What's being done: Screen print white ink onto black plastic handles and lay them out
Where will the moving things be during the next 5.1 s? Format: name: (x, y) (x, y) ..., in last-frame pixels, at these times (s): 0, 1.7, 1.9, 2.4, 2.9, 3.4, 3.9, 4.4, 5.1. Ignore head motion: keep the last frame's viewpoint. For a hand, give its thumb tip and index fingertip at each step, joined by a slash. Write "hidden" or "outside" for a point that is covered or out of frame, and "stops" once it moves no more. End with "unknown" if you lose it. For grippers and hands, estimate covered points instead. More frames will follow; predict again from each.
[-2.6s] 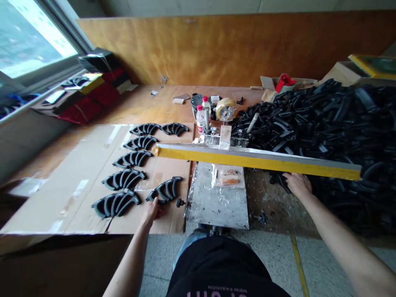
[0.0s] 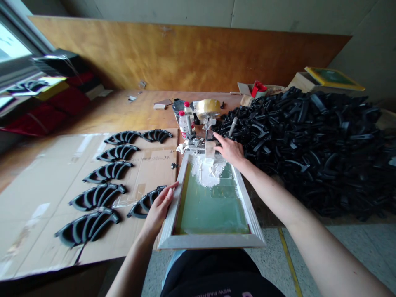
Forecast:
aluminium screen printing frame: (212, 200) (216, 159) (217, 158) (211, 198) (209, 196) (210, 197) (215, 182) (222, 148) (222, 148)
small wooden squeegee: (210, 149) (210, 145) (210, 145) (210, 145) (208, 170) (210, 184) (211, 138) stops
nested bunch of black handles: (147, 202) (147, 202) (147, 202) (147, 202) (147, 202) (147, 202) (147, 202) (147, 202) (125, 214)
curved black plastic handle: hidden (208, 178) (207, 179) hidden hidden hidden hidden (210, 179) (124, 242)
left hand: (173, 190)/(177, 185) (161, 171)/(165, 174) (161, 156)/(173, 158) (173, 186)/(179, 184) (182, 195)/(180, 189) (181, 195)/(181, 189) (161, 169)/(175, 168) (194, 185)/(200, 187) (126, 239)/(135, 248)
right hand: (217, 147)/(216, 134) (213, 183)/(206, 181) (206, 188)/(202, 180) (240, 157)/(239, 151) (211, 173)/(211, 173) (213, 183)/(210, 183) (239, 145)/(238, 141) (215, 184)/(214, 183) (155, 200)/(156, 198)

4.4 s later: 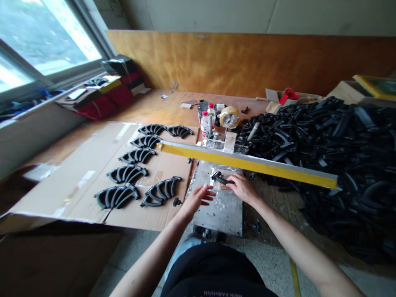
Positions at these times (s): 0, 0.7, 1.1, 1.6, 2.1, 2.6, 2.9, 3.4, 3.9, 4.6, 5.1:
nested bunch of black handles: (161, 191) (148, 192) (146, 190) (147, 189) (149, 187) (152, 187) (152, 187) (170, 145) (172, 143) (176, 143) (176, 143)
curved black plastic handle: (222, 179) (139, 217) (133, 216) hidden hidden hidden hidden (140, 217) (149, 206) (168, 186) (168, 186)
left hand: (206, 181)/(211, 185) (142, 215)/(146, 225) (152, 204)/(152, 200) (148, 203)/(149, 203) (149, 203)/(150, 201) (149, 205)/(149, 201) (149, 204)/(149, 200) (147, 223)/(152, 217) (154, 212)/(161, 210) unknown
right hand: (226, 185)/(225, 184) (169, 188)/(170, 187) (166, 193)/(171, 187) (168, 192)/(171, 188) (167, 191)/(168, 186) (155, 204)/(157, 195) (156, 203)/(159, 195) (166, 156)/(170, 151) (167, 155)/(168, 147) (273, 177)/(270, 173) (276, 165)/(269, 163)

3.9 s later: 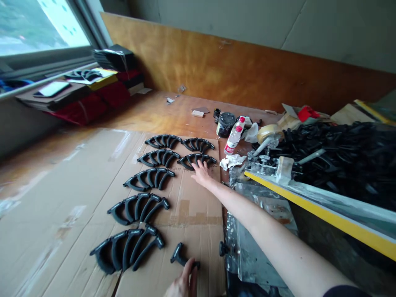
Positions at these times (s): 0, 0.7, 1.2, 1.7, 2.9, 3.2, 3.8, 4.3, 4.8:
aluminium screen printing frame: (312, 202) (312, 202) (312, 202) (312, 202) (312, 202) (312, 202) (306, 252) (275, 236) (271, 235)
small wooden squeegee: (284, 169) (284, 169) (284, 169) (284, 169) (284, 169) (284, 169) (284, 169) (284, 190) (292, 215)
curved black plastic handle: (183, 257) (209, 224) stops
curved black plastic handle: hidden hidden hidden (345, 218) (291, 219) (283, 216) hidden hidden hidden
right hand: (193, 178)/(192, 167) (332, 209)/(322, 201) (323, 191)/(310, 187) (318, 221)/(314, 217) (283, 219)/(278, 215) (275, 218)/(270, 209) (318, 198)/(310, 191) (282, 195)/(280, 192) (290, 218)/(287, 220)

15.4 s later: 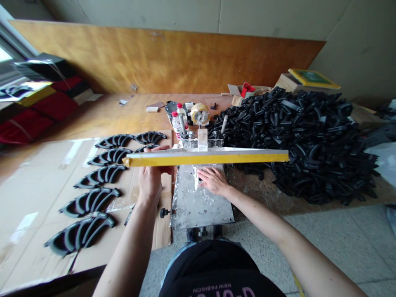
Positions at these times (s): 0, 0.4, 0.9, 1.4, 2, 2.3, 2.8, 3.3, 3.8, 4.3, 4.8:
aluminium screen printing frame: (205, 156) (206, 192) (206, 192) (205, 192) (206, 173) (207, 152) (204, 154) (204, 154) (206, 151) (206, 192) (205, 191)
small wooden squeegee: (202, 139) (202, 139) (203, 163) (201, 178) (205, 137) (205, 137) (205, 137) (205, 137) (205, 137) (205, 149) (206, 171)
curved black plastic handle: (145, 213) (134, 216) stops
curved black plastic handle: (202, 177) hidden hidden hidden hidden (207, 175) (132, 232) (132, 230) (132, 229) stops
curved black plastic handle: hidden hidden hidden hidden hidden hidden hidden (217, 167) (202, 176) hidden hidden
left hand: (149, 150)/(168, 149) (178, 196)/(173, 187) (179, 196)/(177, 191) (179, 196)/(177, 191) (155, 165)/(167, 163) (167, 158)/(173, 156) (143, 223)/(153, 221) unknown
right hand: (201, 179)/(202, 175) (221, 153)/(223, 142) (208, 165)/(207, 165) (208, 178)/(205, 179) (232, 145)/(230, 145) (211, 178)/(210, 171) (244, 170)/(239, 168) (222, 173)/(221, 174) (201, 180)/(199, 171) (209, 153)/(209, 144) (208, 176)/(208, 178)

